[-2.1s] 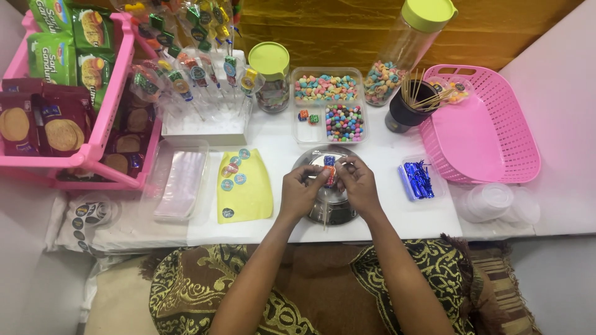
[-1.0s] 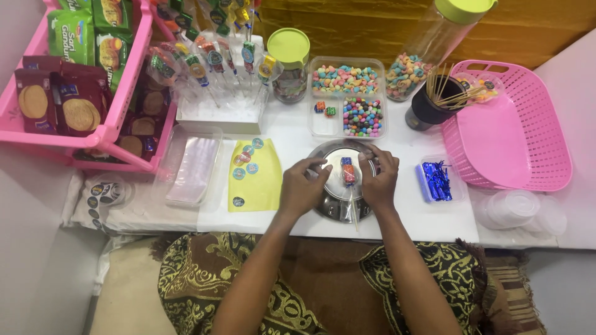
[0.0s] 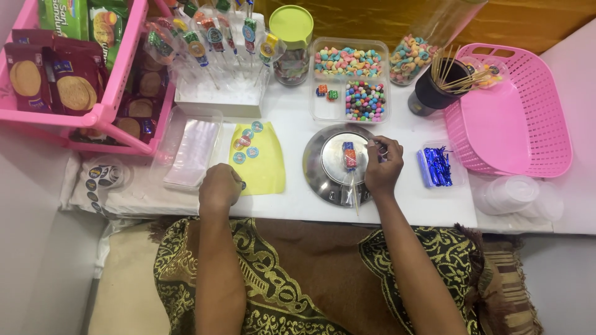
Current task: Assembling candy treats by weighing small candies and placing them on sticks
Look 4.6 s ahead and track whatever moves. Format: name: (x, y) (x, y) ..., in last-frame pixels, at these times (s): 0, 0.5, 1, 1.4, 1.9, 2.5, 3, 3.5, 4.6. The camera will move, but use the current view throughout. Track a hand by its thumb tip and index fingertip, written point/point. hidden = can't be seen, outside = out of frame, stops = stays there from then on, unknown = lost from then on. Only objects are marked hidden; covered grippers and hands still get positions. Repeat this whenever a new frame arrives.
round black sticker: (242, 185) (288, 172) (344, 156) (352, 152) (351, 152) hidden hidden hidden hidden
left hand: (236, 185)/(239, 183) (241, 184)/(240, 181) (342, 158)/(341, 153) (349, 153)/(349, 148) (350, 152)/(348, 146) (346, 154)/(328, 150) (347, 155)/(346, 154) stops
right hand: (371, 143)/(372, 140) (371, 145)/(373, 143) (363, 150)/(365, 150) (355, 151)/(358, 147) (356, 151)/(359, 152) (352, 153)/(367, 133) stops

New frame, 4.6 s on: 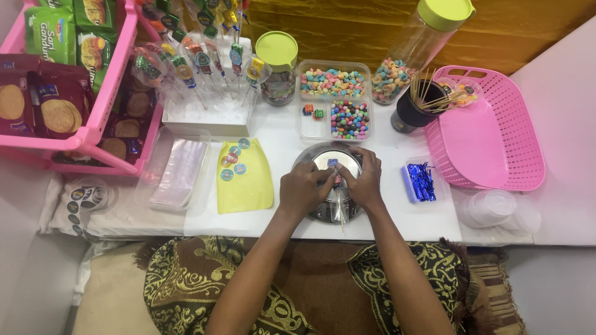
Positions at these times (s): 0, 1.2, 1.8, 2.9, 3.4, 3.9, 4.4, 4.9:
wrapped blue and red candy stick: (335, 177) (336, 176) (341, 171) (311, 153) (306, 145) (239, 67) (237, 70) (235, 76)
round black sticker: hidden (337, 170) (338, 166) (310, 148) (303, 142) (234, 66) (232, 70) (231, 75)
left hand: (335, 175)/(331, 172) (326, 177)/(320, 181) (340, 179)/(333, 175) (318, 165)/(307, 150) (308, 160)/(297, 138) (316, 192)/(313, 181) (308, 195)/(304, 175) (306, 196)/(301, 175)
right hand: (337, 168)/(351, 151) (342, 161)/(347, 152) (345, 164)/(346, 152) (353, 159)/(349, 150) (306, 170)/(307, 163) (236, 83)/(241, 80) (236, 83)/(238, 84) (236, 91)/(236, 88)

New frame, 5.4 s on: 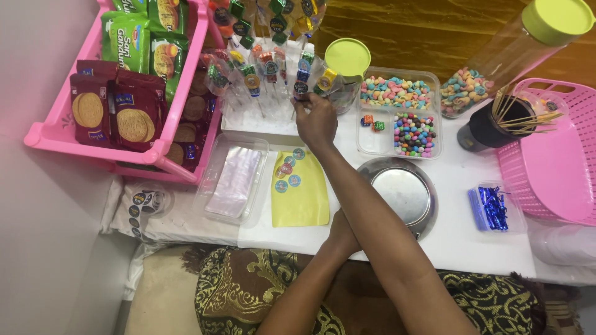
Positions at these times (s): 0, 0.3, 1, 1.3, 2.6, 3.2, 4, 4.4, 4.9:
small clear plastic cup with hinged lid: (572, 243) (572, 243) (572, 243) (572, 243) (572, 243) (572, 243) (574, 249) outside (547, 233)
left hand: (307, 225)/(303, 206) (367, 217)/(356, 196) (363, 221)/(351, 194) (361, 224)/(347, 190) (400, 257)/(382, 192) (402, 246)/(381, 187) (400, 242)/(380, 191) (400, 241)/(380, 190) (406, 244)/(381, 185)
right hand: (295, 102)/(296, 99) (289, 106)/(302, 101) (296, 104)/(306, 94) (297, 106)/(305, 99) (431, 229)/(440, 220) (440, 227)/(443, 224) (578, 237)/outside outside (557, 246)/(577, 230)

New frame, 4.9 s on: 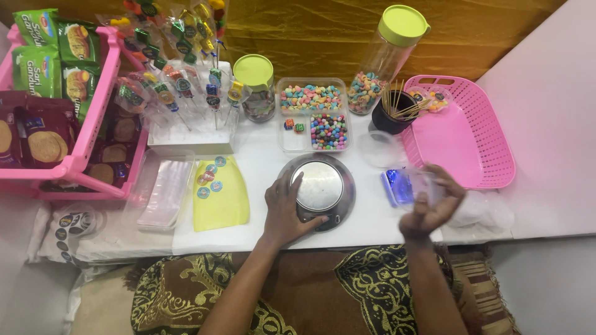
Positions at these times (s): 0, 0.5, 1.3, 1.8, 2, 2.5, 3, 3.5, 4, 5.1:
small clear plastic cup with hinged lid: (422, 188) (313, 186) (318, 187) (318, 186) (319, 184) (319, 186) (316, 183) (319, 186) (315, 185) (330, 201)
pair of wooden skewers: hidden hidden hidden hidden hidden hidden (411, 89) (403, 113) (379, 132) (322, 177)
left hand: (329, 220)/(301, 171) (296, 185)/(299, 162) (324, 207)/(310, 175) (324, 205)/(309, 174) (324, 203)/(308, 173) (324, 206)/(308, 174) (323, 201)/(308, 169) (322, 204)/(309, 169) (324, 203)/(308, 170) (323, 221)/(326, 185)
right hand: (419, 193)/(437, 180) (326, 166)/(319, 173) (377, 121)/(385, 113) (392, 102)/(398, 99) (394, 96)/(396, 94) (386, 101)/(389, 98) (416, 71)/(415, 74) (427, 94)/(424, 94) (400, 115)/(397, 117) (343, 176)/(333, 189)

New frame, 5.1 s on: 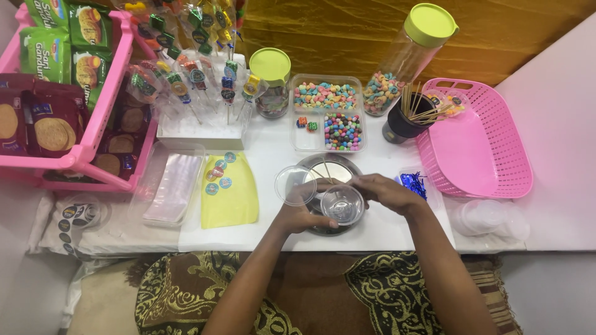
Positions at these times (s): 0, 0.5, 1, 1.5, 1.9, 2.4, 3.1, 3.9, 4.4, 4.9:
small clear plastic cup with hinged lid: (342, 205) (340, 207) (329, 193) (332, 200) (334, 210) (333, 209) (332, 204) (330, 199) stops
pair of wooden skewers: (333, 179) (336, 185) (373, 172) (372, 186) (358, 187) (352, 180) (356, 178) (385, 183) (384, 178) (373, 171)
left hand: (336, 226)/(340, 188) (330, 228)/(338, 188) (334, 210)/(324, 178) (340, 220)/(334, 181) (338, 230)/(335, 192) (336, 230)/(334, 190) (333, 227)/(330, 188) (332, 222)/(326, 181) (334, 223)/(329, 180) (335, 221)/(331, 185)
right hand: (355, 179)/(344, 191) (353, 196)/(346, 204) (381, 186)/(379, 183) (374, 189)/(368, 191) (366, 188)/(361, 189) (359, 175)/(356, 179) (373, 173)/(370, 173) (405, 179)/(400, 178) (394, 174)/(393, 175) (372, 169)/(374, 170)

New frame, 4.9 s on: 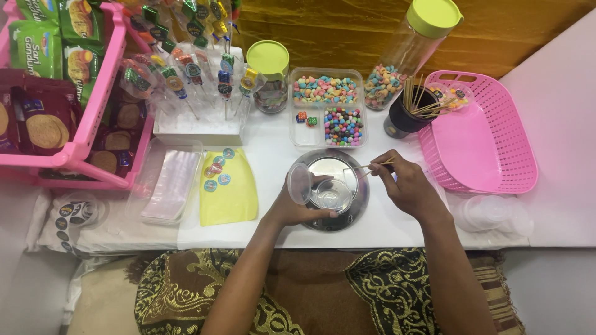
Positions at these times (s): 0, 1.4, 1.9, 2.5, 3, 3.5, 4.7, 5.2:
pair of wooden skewers: (374, 167) (350, 166) (367, 171) (390, 133) (387, 134) (383, 137) stops
right hand: (373, 165)/(375, 165) (352, 164)/(352, 163) (372, 170)/(369, 171) (398, 130)/(395, 130) (392, 133)/(391, 131) (388, 134)/(388, 133) (384, 137)/(382, 137) (380, 138)/(379, 137)

